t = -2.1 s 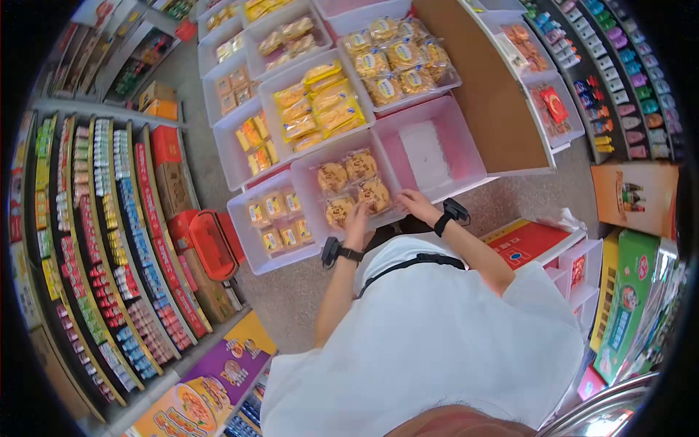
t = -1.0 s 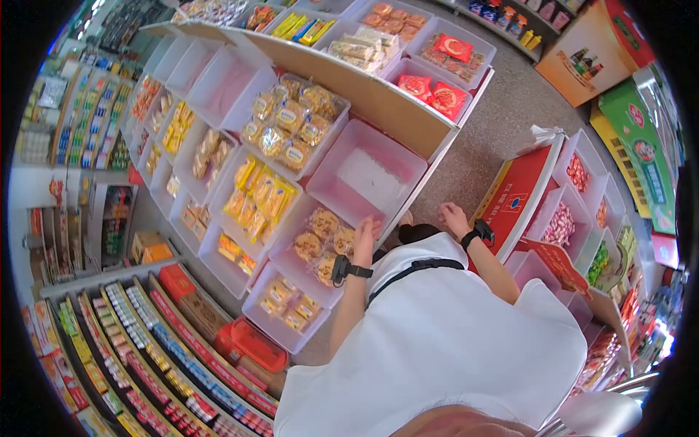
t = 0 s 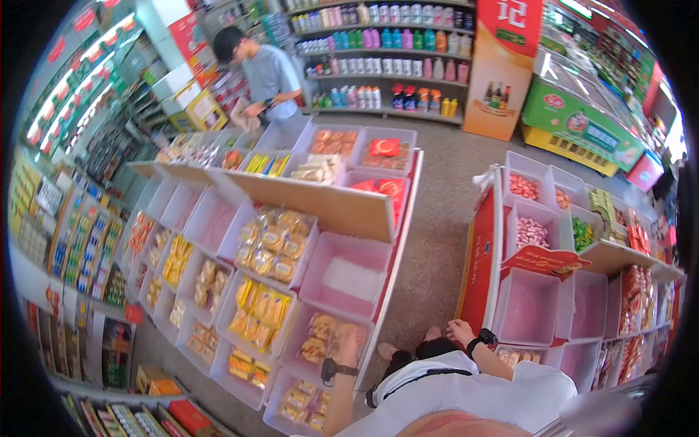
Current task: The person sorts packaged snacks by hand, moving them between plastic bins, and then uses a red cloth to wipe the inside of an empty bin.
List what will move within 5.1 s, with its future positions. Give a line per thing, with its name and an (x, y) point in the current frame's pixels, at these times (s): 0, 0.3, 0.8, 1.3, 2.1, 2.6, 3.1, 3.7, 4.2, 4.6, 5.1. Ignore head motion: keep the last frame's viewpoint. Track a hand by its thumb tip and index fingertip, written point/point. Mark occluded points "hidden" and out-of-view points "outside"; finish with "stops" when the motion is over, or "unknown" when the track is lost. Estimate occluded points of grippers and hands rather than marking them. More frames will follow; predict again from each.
red cloth: hidden hidden hidden outside outside outside outside outside outside (527, 435) (530, 427)
left hand: (354, 329)/(357, 328) (397, 303)/(398, 302) (497, 327)/(496, 329) (498, 335)/(494, 337) (498, 413)/(492, 413) (490, 425)/(484, 424) (507, 412)/(500, 412) (498, 417)/(491, 418) (516, 424)/(513, 426) (529, 408)/(527, 417) (522, 409)/(526, 406)
right hand: (451, 321)/(448, 323) (487, 318)/(481, 317) (517, 320)/(510, 319) (516, 387)/(512, 382) outside outside outside outside outside outside outside/(529, 429)

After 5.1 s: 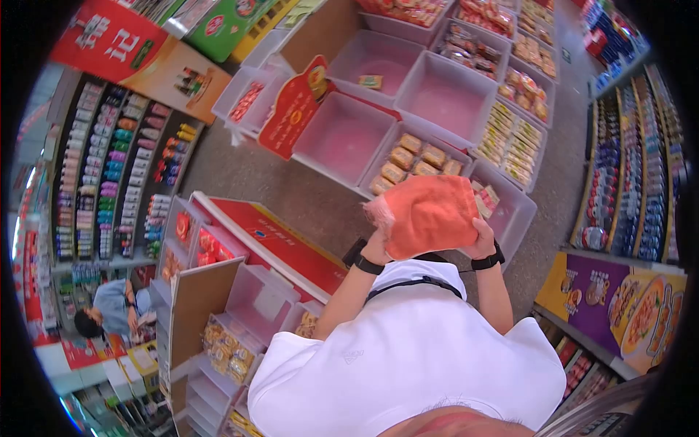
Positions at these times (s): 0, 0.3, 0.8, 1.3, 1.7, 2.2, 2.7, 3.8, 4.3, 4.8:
red cloth: (427, 215) (389, 222) (336, 242) (268, 262) hidden hidden hidden hidden hidden (216, 286)
left hand: (392, 221)/(408, 203) (359, 248)/(379, 217) (318, 253)/(337, 228) (270, 275)/(277, 259) (244, 309)/(250, 291) (260, 300)/(264, 294) (270, 290)/(273, 285) (274, 293)/(269, 294) (274, 291)/(271, 293) (291, 296)/(293, 289)
right hand: (476, 218)/(455, 198) (443, 193)/(421, 193) unknown

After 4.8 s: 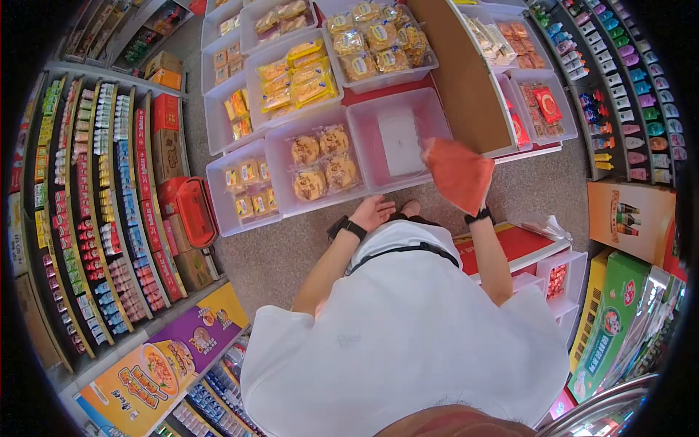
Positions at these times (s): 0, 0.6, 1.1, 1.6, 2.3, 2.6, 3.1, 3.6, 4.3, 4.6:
red cloth: (460, 174) (424, 155) (373, 194) (364, 162) (364, 177) (365, 165) (351, 136) (353, 143) (363, 115) (368, 111)
left hand: (381, 195)/(387, 198) (370, 194)/(375, 195) (370, 191)/(377, 188) (370, 192)/(375, 193) (373, 194)/(373, 199) (376, 200)/(372, 191) stops
right hand: (452, 173)/(452, 156) (425, 142)/(413, 140) (369, 182)/(376, 176) (357, 145)/(370, 145) (362, 169)/(372, 162) (358, 157)/(370, 152) (348, 130)/(361, 124) (348, 134)/(361, 130) (363, 98)/(375, 106) (371, 97)/(378, 107)

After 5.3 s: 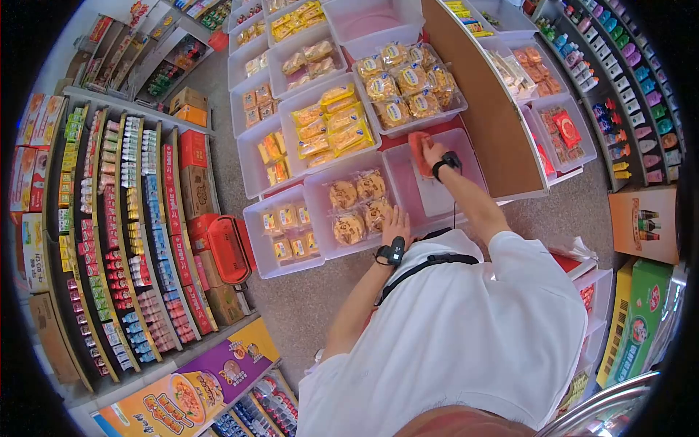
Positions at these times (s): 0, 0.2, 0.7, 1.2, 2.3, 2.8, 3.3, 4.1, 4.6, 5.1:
red cloth: (421, 151) (450, 146) (410, 159) (413, 156) (416, 152) (454, 134) (459, 160) (456, 136) (464, 145) (477, 186)
right hand: (423, 139)/(430, 147) (453, 134)/(458, 145) (412, 144)/(421, 155) (414, 144)/(423, 149) (413, 141)/(412, 135) (459, 130)/(462, 123) (466, 150)/(469, 146) (460, 130)/(460, 122) (469, 151)/(469, 142) (485, 196)/(487, 186)

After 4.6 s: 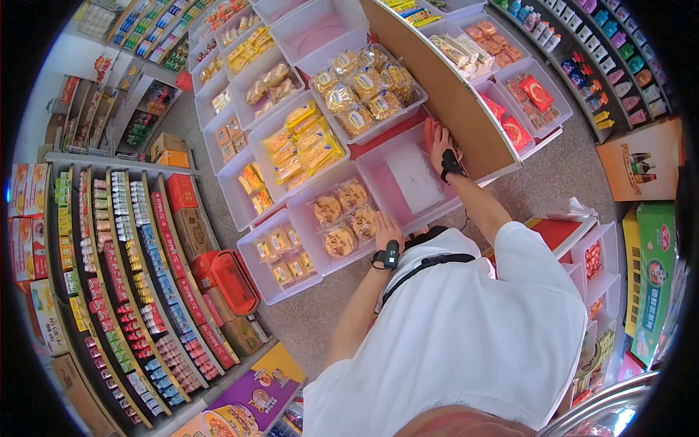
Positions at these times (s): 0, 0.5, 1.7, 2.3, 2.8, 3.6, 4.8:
red cloth: (431, 135) (454, 174) (429, 136) (432, 139) (452, 175) (462, 192) (447, 206)
right hand: (438, 140)/(436, 131) (464, 181)/(464, 171) (434, 143)/(434, 130) (438, 149)/(441, 135) (457, 180)/(462, 167) (463, 196)/(476, 180) (451, 210)/(455, 195)

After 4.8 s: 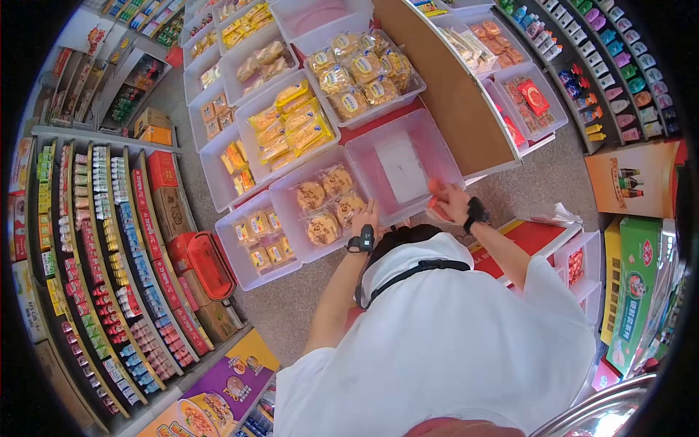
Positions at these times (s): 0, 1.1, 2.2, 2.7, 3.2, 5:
red cloth: (437, 199) (422, 198) (395, 213) (446, 189) (443, 190) hidden
right hand: (440, 203)/(445, 188) (425, 209)/(429, 194) (401, 221)/(402, 204) (447, 196)/(452, 184) (446, 194)/(453, 182) unknown

